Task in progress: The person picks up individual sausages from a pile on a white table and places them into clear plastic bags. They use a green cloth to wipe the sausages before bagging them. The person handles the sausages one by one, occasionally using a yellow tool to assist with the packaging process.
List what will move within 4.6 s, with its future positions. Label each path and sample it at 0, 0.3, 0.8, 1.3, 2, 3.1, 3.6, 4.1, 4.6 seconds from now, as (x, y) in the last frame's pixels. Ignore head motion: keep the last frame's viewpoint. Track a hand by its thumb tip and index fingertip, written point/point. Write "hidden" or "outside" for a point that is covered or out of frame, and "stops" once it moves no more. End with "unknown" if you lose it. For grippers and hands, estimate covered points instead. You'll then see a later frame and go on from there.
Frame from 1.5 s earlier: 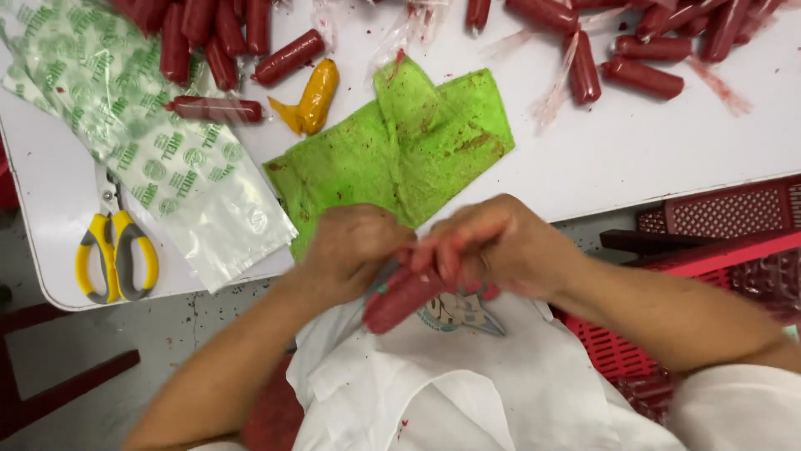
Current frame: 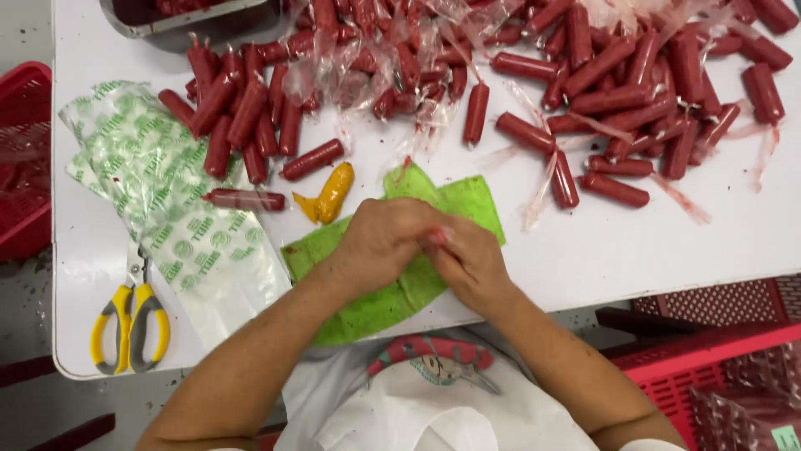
red sausage in clear casing: (436, 238) (539, 171) hidden hidden hidden hidden hidden hidden hidden
red sausage in clear casing: hidden hidden (442, 117) (445, 270) (406, 254) (458, 232) (596, 72) hidden hidden
red sausage in clear casing: hidden hidden hidden hidden hidden hidden hidden (444, 109) (464, 274)
left hand: (440, 227)/(444, 234) (375, 77)/(375, 61) (416, 56)/(390, 55) (365, 311)/(416, 348) (434, 276)/(439, 297) (458, 231)/(471, 228) (378, 59)/(418, 20) (452, 45)/(465, 35) (345, 288)/(402, 280)
right hand: (429, 244)/(424, 246) (519, 132)/(518, 139) (426, 60)/(414, 81) (426, 311)/(422, 308) (432, 259)/(434, 260) (452, 232)/(449, 237) (584, 69)/(576, 65) (444, 81)/(431, 99) (447, 289)/(441, 292)

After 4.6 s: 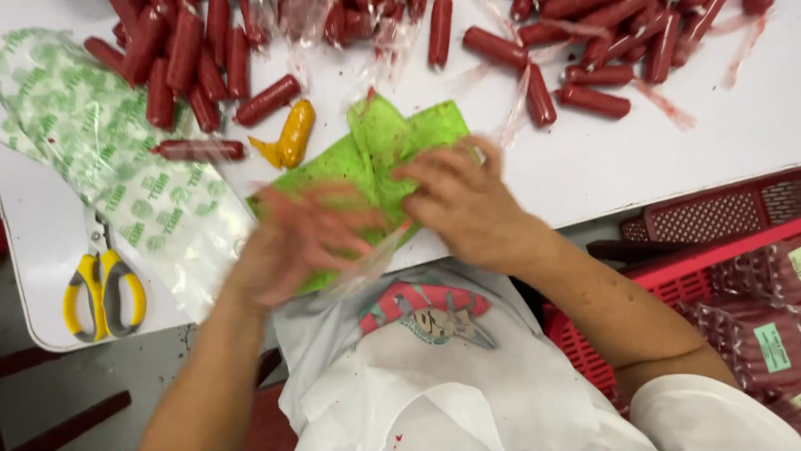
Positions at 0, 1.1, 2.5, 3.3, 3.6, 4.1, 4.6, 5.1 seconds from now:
red sausage in clear casing: (432, 194) (408, 208) hidden hidden hidden hidden hidden hidden
red sausage in clear casing: hidden hidden outside (411, 199) (420, 238) (406, 229) (386, 277) (356, 180)
left hand: (298, 212)/(365, 205) (402, 219)/(383, 202) outside (384, 260)/(407, 276) (385, 274)/(394, 259) (309, 288)/(317, 241) (373, 336)/(378, 331) (399, 216)/(407, 221)
right hand: (416, 211)/(411, 217) (400, 214)/(397, 221) outside (394, 255)/(395, 249) (418, 263)/(400, 254) (389, 233)/(392, 240) (405, 324)/(393, 332) (392, 189)/(393, 190)

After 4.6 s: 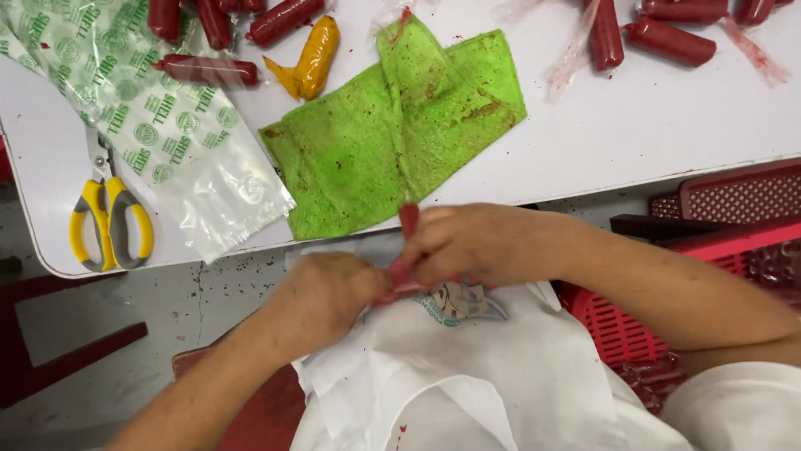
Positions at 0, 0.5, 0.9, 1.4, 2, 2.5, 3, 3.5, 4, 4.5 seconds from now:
red sausage in clear casing: (408, 228) (384, 111) (427, 150) (430, 128) outside hidden hidden hidden hidden hidden
red sausage in clear casing: hidden hidden hidden hidden hidden outside (419, 47) (382, 165) (288, 71) (192, 118)
left hand: (388, 290)/(394, 286) (429, 159)/(438, 166) (392, 158)/(392, 141) (422, 131)/(390, 81) outside outside (433, 74)/(425, 66) (417, 132)/(431, 36) (319, 66)/outside (196, 111)/(204, 92)
right hand: (428, 280)/(412, 288) (427, 124)/(428, 125) (425, 157)/(417, 162) (414, 123)/(449, 94) outside outside (480, 15)/outside (393, 90)/(384, 105) (304, 46)/(318, 34) outside

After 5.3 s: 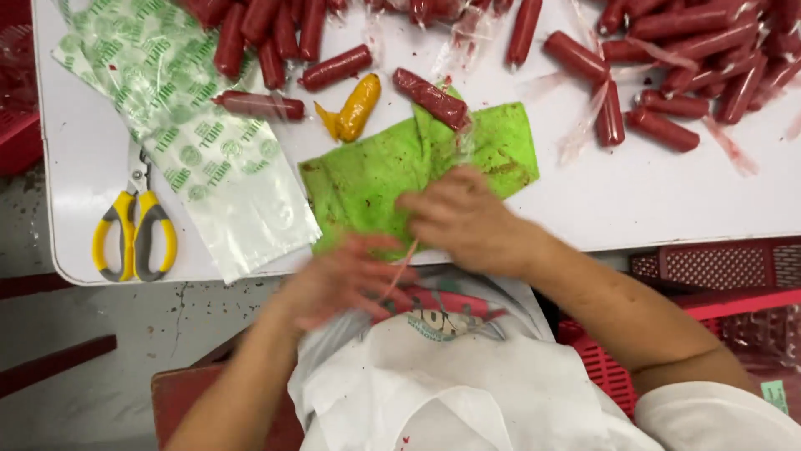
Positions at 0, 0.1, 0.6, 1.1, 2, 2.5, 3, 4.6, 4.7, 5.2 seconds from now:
red sausage in clear casing: (432, 213) (433, 194) (446, 208) (455, 182) (646, 115) hidden hidden hidden hidden hidden
red sausage in clear casing: (431, 99) (431, 99) (431, 99) (431, 99) (431, 99) (424, 82) (448, 117) (432, 288) (426, 301) (440, 178)
left hand: (366, 255)/(401, 248) (420, 266)/(428, 278) (479, 214)/(488, 234) (468, 220)/(448, 171) (473, 13)/(482, 19) (472, 150)/(471, 145) (436, 81)/(458, 62) (409, 291)/(419, 281) (411, 273)/(430, 263) (408, 177)/(417, 174)
right hand: (423, 232)/(415, 229) (409, 266)/(404, 250) (482, 170)/(482, 170) (459, 188)/(447, 188) (582, 112)/(570, 116) (581, 116)/(559, 83) (562, 205)/(555, 185) (470, 299)/(454, 305) (475, 292)/(466, 292) (447, 177)/(447, 184)

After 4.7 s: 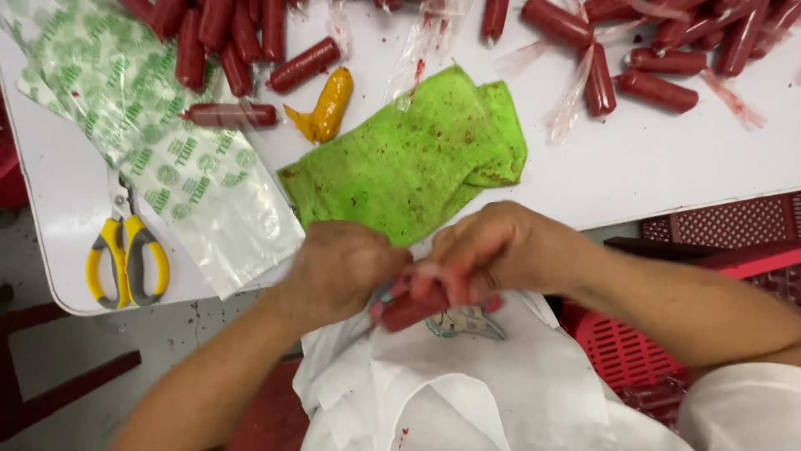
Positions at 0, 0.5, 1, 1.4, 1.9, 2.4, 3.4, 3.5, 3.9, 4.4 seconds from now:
red sausage in clear casing: (413, 304) (417, 175) (425, 167) (452, 165) hidden hidden hidden hidden hidden hidden
red sausage in clear casing: hidden hidden hidden hidden hidden (427, 124) (452, 176) (455, 164) (432, 205) (393, 241)
left hand: (394, 277)/(416, 263) (383, 178)/(391, 173) (431, 189)/(386, 160) (443, 138)/(455, 143) outside (438, 172)/(410, 106) (428, 75)/(428, 94) (339, 132)/(389, 142) (419, 280)/(425, 284) (414, 212)/(426, 210)
right hand: (457, 294)/(448, 295) (421, 174)/(421, 182) (400, 172)/(404, 152) (427, 149)/(429, 144) unknown

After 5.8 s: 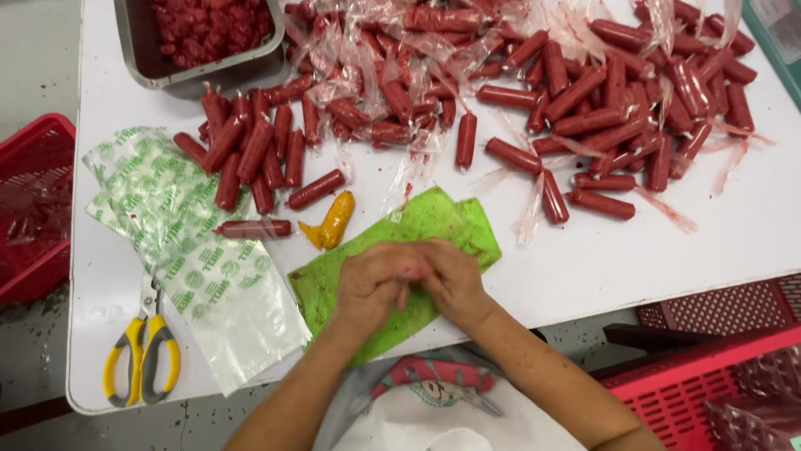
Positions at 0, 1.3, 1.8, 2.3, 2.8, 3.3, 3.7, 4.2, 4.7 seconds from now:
red sausage in clear casing: hidden (436, 294) (397, 334) (380, 290) (411, 288) (414, 265) (431, 290) (682, 29) hidden
left hand: (416, 264)/(426, 264) (406, 283)/(396, 276) (384, 395)/(393, 402) (415, 296)/(432, 316) (403, 296)/(402, 272) (403, 264)/(388, 239) (402, 245)/(418, 240) (393, 102)/(414, 85) (398, 190)/(402, 151)
right hand: (413, 267)/(412, 253) (436, 287)/(434, 296) (413, 387)/(401, 383) (414, 289)/(413, 290) (411, 288)/(406, 295) (393, 264)/(416, 238) (414, 269)/(415, 279) (648, 63)/(657, 26) (449, 207)/(429, 201)

